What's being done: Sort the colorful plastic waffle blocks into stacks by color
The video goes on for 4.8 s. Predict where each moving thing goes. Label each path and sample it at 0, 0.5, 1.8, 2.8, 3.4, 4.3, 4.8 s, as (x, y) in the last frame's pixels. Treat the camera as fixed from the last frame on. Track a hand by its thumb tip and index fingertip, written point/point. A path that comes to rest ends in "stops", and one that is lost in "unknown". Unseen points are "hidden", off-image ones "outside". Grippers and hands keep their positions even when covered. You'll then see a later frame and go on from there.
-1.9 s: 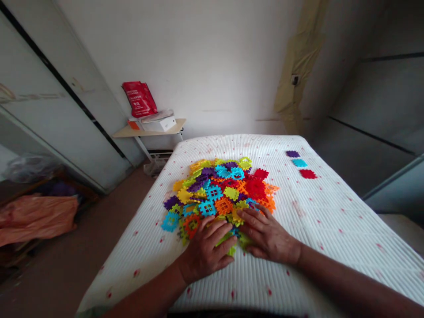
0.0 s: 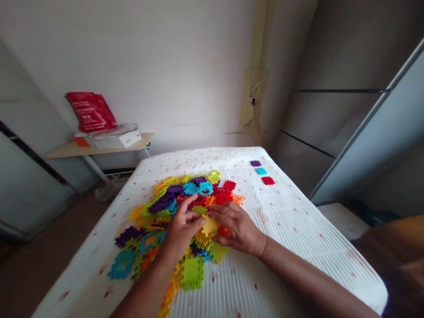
yellow square waffle block: (209, 226) (264, 188) (273, 196) (274, 192) stops
purple square waffle block: hidden hidden hidden hidden (170, 216) (245, 159) (254, 161)
left hand: (205, 218)/(196, 196) (189, 213)/(182, 200) (128, 216)/(132, 211) (144, 213)/(147, 209) (159, 211)/(158, 204) (162, 211)/(152, 200) unknown
right hand: (214, 238)/(208, 215) (266, 197)/(260, 186) (269, 197)/(267, 193) (254, 206)/(249, 204) (241, 203)/(237, 200) (245, 165)/(242, 155) (252, 161)/(253, 158)

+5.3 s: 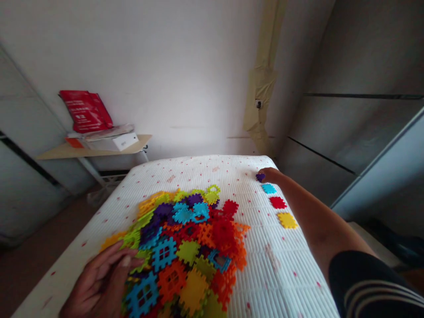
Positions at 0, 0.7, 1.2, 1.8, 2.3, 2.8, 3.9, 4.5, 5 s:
lime green square waffle block: hidden hidden hidden hidden (148, 220) (180, 257) (301, 243) (299, 241) (299, 240)
left hand: (127, 259)/(121, 246) (93, 244)/(104, 235) (114, 251)/(131, 238) (131, 237)/(137, 225) (138, 228)/(141, 224) (166, 276)/(166, 271) (194, 300)/(199, 295) (191, 298)/(196, 291) (189, 301)/(193, 292)
right hand: (263, 182)/(258, 175) (250, 223)/(242, 212) (250, 236)/(245, 228) (250, 235)/(244, 228) (247, 239)/(243, 226) (245, 246)/(240, 231) (305, 254)/(296, 238) (305, 250)/(296, 242) (309, 251)/(295, 240)

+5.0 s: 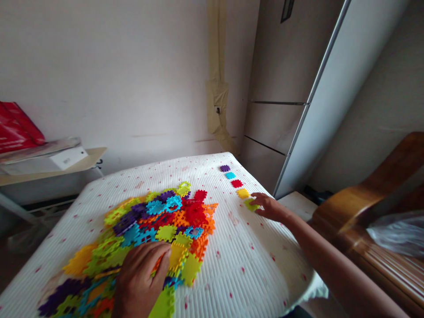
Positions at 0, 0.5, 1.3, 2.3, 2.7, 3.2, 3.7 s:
left hand: (168, 254)/(171, 248) (166, 253)/(169, 248) (85, 265)/(87, 256) (48, 278)/(56, 267) (54, 275)/(62, 265) (93, 246)/(100, 239) (131, 224)/(130, 218)
right hand: (257, 210)/(249, 205) (258, 198)/(246, 195) (227, 178)/(218, 171) (215, 200)/(211, 200) stops

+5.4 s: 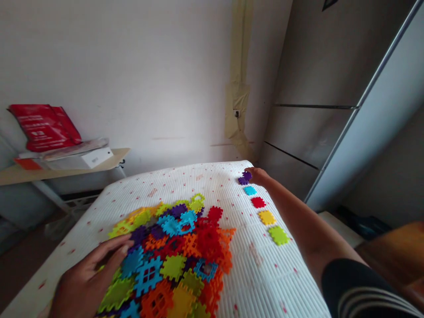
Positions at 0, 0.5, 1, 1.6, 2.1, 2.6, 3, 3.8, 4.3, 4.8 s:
light blue square waffle block: hidden hidden hidden hidden hidden (180, 235) (175, 262) (199, 267) (205, 285) (210, 282)

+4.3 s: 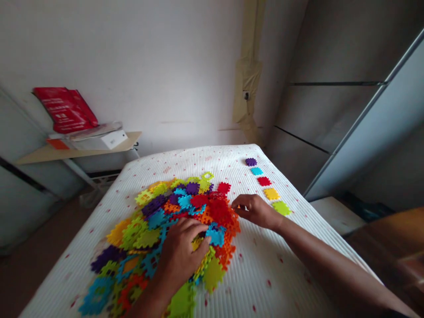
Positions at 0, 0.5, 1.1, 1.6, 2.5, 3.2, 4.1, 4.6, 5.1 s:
light blue square waffle block: (216, 235) (219, 234) (220, 228) (212, 218) (256, 169) stops
red square waffle block: (224, 188) (224, 188) (224, 188) (224, 188) (224, 188) (224, 188) (224, 188) (229, 186) (225, 180)
left hand: (208, 237)/(210, 230) (214, 246)/(215, 246) (211, 235)/(212, 239) (209, 224)/(206, 232) (181, 230)/(180, 228) (184, 231)/(183, 230) (202, 208)/(206, 209) (229, 190)/(225, 186) (224, 184)/(222, 188)
right hand: (236, 209)/(233, 211) (237, 217)/(234, 220) (238, 214)/(235, 216) (217, 232)/(211, 208) (262, 172)/(256, 166) (261, 176)/(253, 168) (263, 196)/(259, 196) (254, 210)/(254, 211) (254, 209)/(252, 211)

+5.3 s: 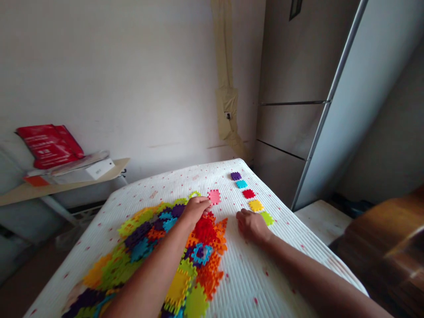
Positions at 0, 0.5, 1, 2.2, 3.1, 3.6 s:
red square waffle block: (214, 197) (219, 211) (250, 190) (246, 192) (237, 201) (237, 201)
left hand: (213, 200)/(211, 207) (217, 218)/(218, 219) (186, 247)/(188, 243) (148, 264)/(154, 256) (165, 251)/(169, 249) (179, 283)/(179, 286)
right hand: (240, 219)/(238, 221) (219, 223)/(215, 205) (253, 197)/(249, 186) (251, 199)/(246, 191) (193, 268)/(191, 267) (211, 240)/(211, 242)

